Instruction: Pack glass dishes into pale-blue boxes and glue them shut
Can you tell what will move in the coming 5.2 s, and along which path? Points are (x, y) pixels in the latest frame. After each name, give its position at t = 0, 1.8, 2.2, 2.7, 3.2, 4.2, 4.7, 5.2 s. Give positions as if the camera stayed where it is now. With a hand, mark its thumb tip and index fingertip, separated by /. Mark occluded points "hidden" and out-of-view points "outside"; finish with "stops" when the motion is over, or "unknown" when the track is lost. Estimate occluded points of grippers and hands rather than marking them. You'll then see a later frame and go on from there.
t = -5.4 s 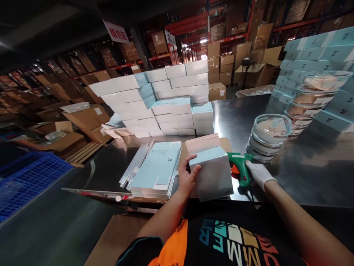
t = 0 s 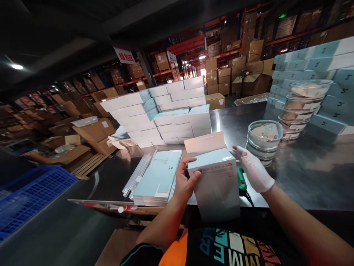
pale-blue box: (215, 183) (206, 152) (211, 158) (217, 170) (211, 177) stops
green glue gun: (241, 182) (241, 182) (241, 182) (241, 182) (241, 182) hidden hidden (236, 171)
glass dish: (264, 134) (284, 121) (256, 131) (216, 159) hidden hidden hidden hidden
left hand: (200, 171)/(194, 161) (198, 174)/(185, 157) (202, 179)/(190, 163) (213, 194)/(203, 175) (203, 182)/(197, 167) (205, 170)/(200, 163) (203, 170)/(199, 164) (197, 167)/(195, 162)

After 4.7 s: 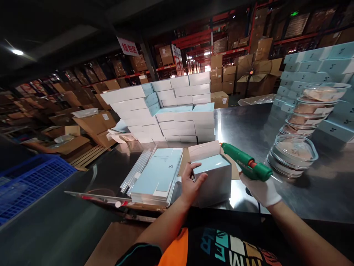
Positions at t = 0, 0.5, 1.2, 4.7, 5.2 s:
pale-blue box: (211, 177) (212, 177) (207, 178) (168, 107) (168, 107)
pale-blue box: (159, 172) (159, 172) (159, 172) (169, 165) (228, 187)
left hand: (206, 173)/(201, 165) (199, 168)/(197, 163) (208, 186)/(206, 176) (162, 149)/(155, 149) (201, 182)/(211, 170)

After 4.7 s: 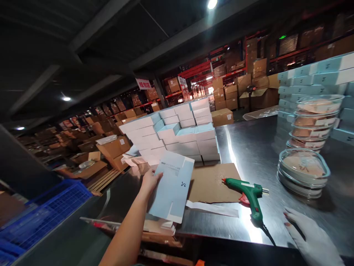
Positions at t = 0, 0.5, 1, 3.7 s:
pale-blue box: (172, 186) (225, 208) (234, 200) (224, 207)
left hand: (166, 171)/(160, 170) (199, 204)/(213, 191) (219, 219)/(204, 189) (209, 190)/(207, 178)
right hand: (284, 218)/(280, 213) (263, 212)/(236, 184) (257, 195)/(235, 190) (243, 174)/(236, 169)

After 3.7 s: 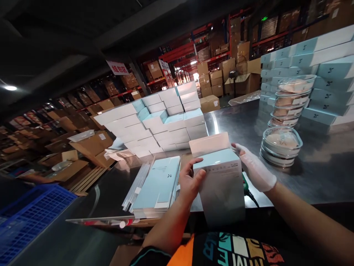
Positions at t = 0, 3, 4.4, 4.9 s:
pale-blue box: (219, 183) (220, 175) (206, 180) (215, 181)
green glue gun: (245, 186) (245, 186) (235, 164) (236, 186)
glass dish: (282, 140) (219, 161) hidden hidden
left hand: (205, 170)/(201, 161) (217, 205)/(206, 185) (195, 175)/(193, 171) (209, 179)/(203, 172)
right hand: (234, 153)/(227, 149) (235, 167)/(235, 145) (239, 176)/(238, 168) (231, 188)/(232, 189)

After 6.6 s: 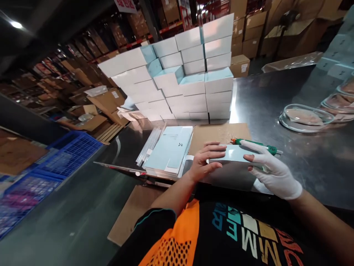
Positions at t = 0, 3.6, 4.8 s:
pale-blue box: (231, 163) (199, 65) (199, 65)
pale-blue box: (170, 149) (256, 164) (241, 162)
green glue gun: (256, 146) hidden (323, 192)
left hand: (223, 167)/(224, 158) (246, 180)/(235, 151) (244, 161)/(231, 143)
right hand: (247, 166)/(244, 160) (291, 150)/(282, 143) (275, 178)/(276, 171)

